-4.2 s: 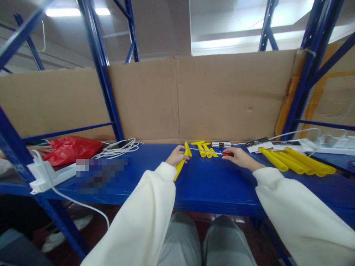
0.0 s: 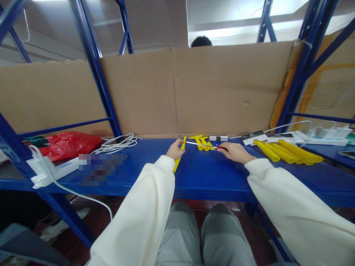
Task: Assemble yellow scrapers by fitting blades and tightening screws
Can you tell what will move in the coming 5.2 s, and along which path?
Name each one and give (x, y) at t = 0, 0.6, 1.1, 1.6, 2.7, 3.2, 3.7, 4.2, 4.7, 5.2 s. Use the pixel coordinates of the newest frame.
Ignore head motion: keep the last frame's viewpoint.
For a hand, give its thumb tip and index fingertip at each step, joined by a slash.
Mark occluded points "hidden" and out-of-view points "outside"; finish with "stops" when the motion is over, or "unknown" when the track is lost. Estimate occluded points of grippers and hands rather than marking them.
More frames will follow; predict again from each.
red-handled screwdriver: (212, 147) (212, 147) (213, 148) (213, 147) (214, 147) (214, 147) (215, 148) (216, 148) (216, 149) (217, 153)

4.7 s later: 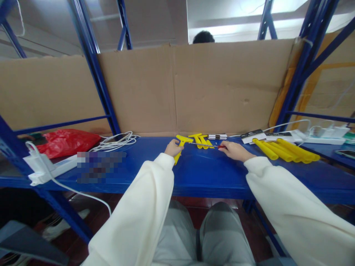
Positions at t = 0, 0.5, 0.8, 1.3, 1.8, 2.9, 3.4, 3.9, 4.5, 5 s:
yellow scraper: (180, 149) (181, 148) (183, 149) (183, 150) (182, 151) (182, 151) (182, 151) (178, 145) (175, 139) (171, 139)
red-handled screwdriver: (215, 146) (215, 151) (215, 149) (226, 148) stops
black and white packaging card: (217, 136) (217, 136) (217, 136) (217, 136) hidden (187, 131) (193, 130) (196, 129) (196, 134) (196, 132)
left hand: (183, 148)/(180, 143) (185, 146)/(181, 142) (184, 146)/(182, 142) (184, 144)/(183, 143) (181, 143)/(182, 143) (185, 137)/(185, 135) (183, 140)/(182, 137) unknown
right hand: (220, 148)/(220, 148) (219, 150)/(220, 153) (219, 149)/(219, 149) (222, 140)/(221, 138) unknown

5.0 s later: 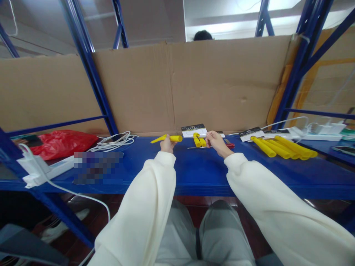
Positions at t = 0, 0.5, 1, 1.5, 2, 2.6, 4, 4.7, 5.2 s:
yellow scraper: (169, 138) (175, 135) (187, 141) (191, 142) (197, 146) (195, 149) (196, 148) (221, 137) (263, 145)
black and white packaging card: (194, 131) (189, 137) (187, 138) (188, 137) (189, 135) (189, 133) (192, 130) (210, 123) (259, 131)
left hand: (168, 134)/(169, 134) (181, 133)/(182, 132) (185, 136)/(188, 132) (182, 132)/(182, 132) (182, 134)/(183, 133) (177, 131)/(182, 133) (196, 147)/(191, 129) (196, 149)/(197, 134) (195, 149)/(196, 136)
right hand: (204, 131)/(207, 136) (199, 135)/(203, 138) (199, 137)/(202, 138) (198, 137)/(202, 139) (199, 135)/(203, 138) (199, 134)/(203, 134) (191, 139)/(196, 134) (213, 130)/(212, 129) (260, 137)/(259, 139)

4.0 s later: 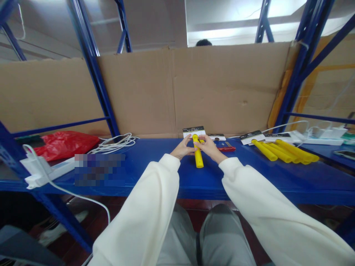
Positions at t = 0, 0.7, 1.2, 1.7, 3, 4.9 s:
yellow scraper: (197, 151) (222, 141) (264, 149) hidden (261, 151) (261, 151)
black and white packaging card: (194, 133) (211, 127) (260, 135) hidden (259, 137) (259, 137)
yellow scraper: (198, 143) (198, 143) (198, 143) (198, 143) (190, 142) (182, 147)
left hand: (198, 149)/(193, 131) (197, 152)/(199, 137) (196, 151)/(198, 139) (192, 153)/(196, 145) (188, 147)/(191, 146) (182, 152)/(183, 143)
right hand: (193, 142)/(197, 137) (215, 133)/(213, 132) (261, 140)/(261, 142) unknown

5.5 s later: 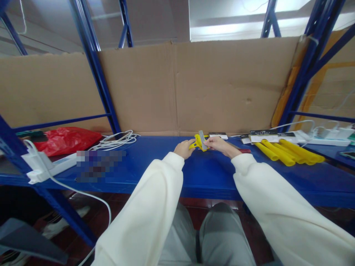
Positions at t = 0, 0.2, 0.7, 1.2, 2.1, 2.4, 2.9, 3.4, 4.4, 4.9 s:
metal scraper blade: (203, 140) (204, 142) (203, 141) (204, 142) (201, 144) (202, 145) stops
yellow scraper clamp plate: (211, 145) (211, 145) (211, 145) (211, 145) (211, 145) (211, 145) (211, 145) (211, 145) (223, 134) (211, 144)
left hand: (193, 148)/(196, 140) (194, 148)/(197, 140) (194, 148)/(198, 140) (194, 148)/(197, 140) (194, 147)/(199, 141) (194, 148)/(199, 143) (193, 150)/(199, 146) (194, 151)/(199, 146) (194, 151)/(199, 146) (194, 152)/(198, 142)
right hand: (201, 142)/(208, 147) (201, 143)/(208, 147) (203, 144)/(206, 147) (205, 147)/(206, 148) (208, 141)/(209, 144) (221, 139)/(218, 141) (222, 144)/(217, 143) (213, 144)/(212, 146) (225, 130)/(224, 130) (209, 144)/(210, 141)

